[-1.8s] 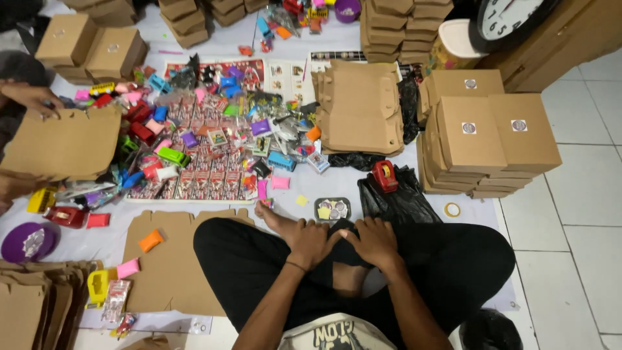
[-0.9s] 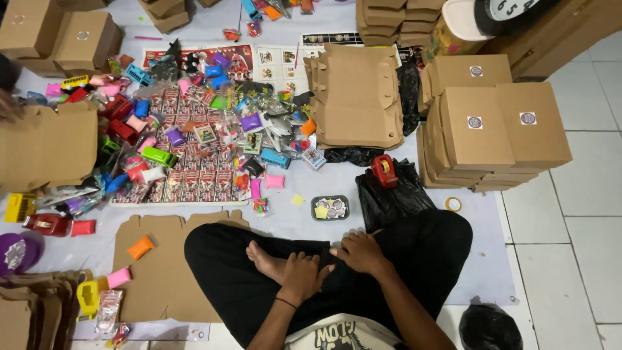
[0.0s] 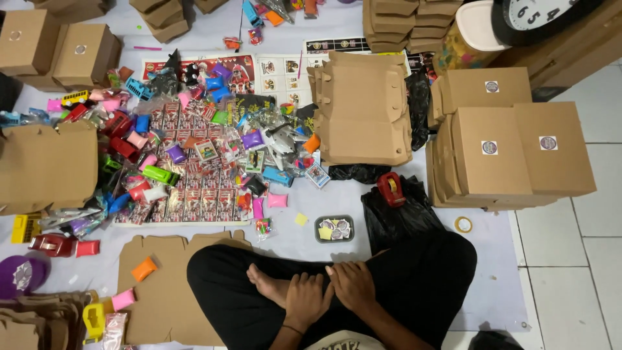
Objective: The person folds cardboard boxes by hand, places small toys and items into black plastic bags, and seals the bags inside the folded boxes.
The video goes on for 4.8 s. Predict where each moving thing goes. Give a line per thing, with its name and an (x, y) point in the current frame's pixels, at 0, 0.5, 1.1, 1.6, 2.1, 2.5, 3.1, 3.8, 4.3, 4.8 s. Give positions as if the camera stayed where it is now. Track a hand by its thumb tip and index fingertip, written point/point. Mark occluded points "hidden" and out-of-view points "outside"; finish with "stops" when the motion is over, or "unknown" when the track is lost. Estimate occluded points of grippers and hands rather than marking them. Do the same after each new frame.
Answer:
flat brown cardboard box blank: (364, 108) (364, 108) (364, 108) (364, 108) (364, 108) (362, 109) (337, 168) (330, 210) (327, 214) (323, 216)
left hand: (332, 284)/(319, 283) (331, 280)/(319, 281) (327, 274)/(319, 273) (332, 269)/(318, 273) (336, 268)/(318, 272) (334, 268)/(319, 269) (297, 221)/(312, 215) (304, 241)/(304, 230) (297, 238)/(304, 238) (292, 234)/(290, 223)
right hand: (330, 269)/(334, 271) (332, 263)/(334, 268) (330, 266)/(330, 258) (331, 252)/(331, 251) (354, 174)/(352, 160) (360, 164)/(356, 160) (350, 211)/(343, 202) (351, 275)/(341, 269) (351, 279)/(341, 274) (355, 262)/(342, 249)

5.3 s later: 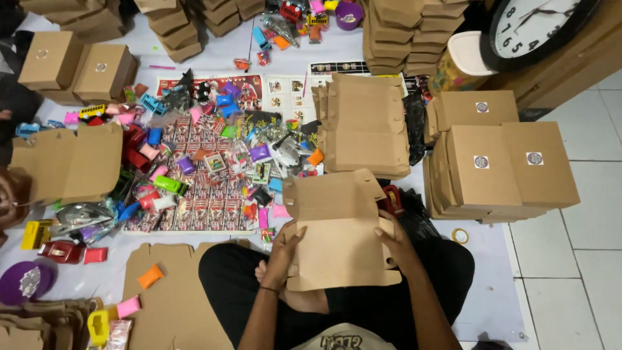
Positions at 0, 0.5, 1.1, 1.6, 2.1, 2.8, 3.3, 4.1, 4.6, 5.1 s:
flat brown cardboard box blank: (337, 229) (344, 227) (341, 237) (342, 225) (340, 227) (337, 241) (344, 239) (340, 244) stops
left hand: (301, 232)/(297, 219) (303, 227)/(301, 213) (296, 220)/(300, 232) (295, 223)/(295, 222) (303, 227)/(296, 212) (300, 220)/(307, 221) (303, 222)/(307, 223) (305, 221)/(291, 204) (307, 226)/(310, 215) (304, 235)/(305, 221)
right hand: (375, 233)/(379, 214) (389, 229)/(385, 224) (377, 231)/(386, 214) (373, 231)/(380, 221) (371, 230)/(379, 221) (327, 244)/(330, 232) (310, 239)/(311, 238) (311, 243)/(310, 242) (313, 232)/(310, 234) (310, 234)/(308, 236)

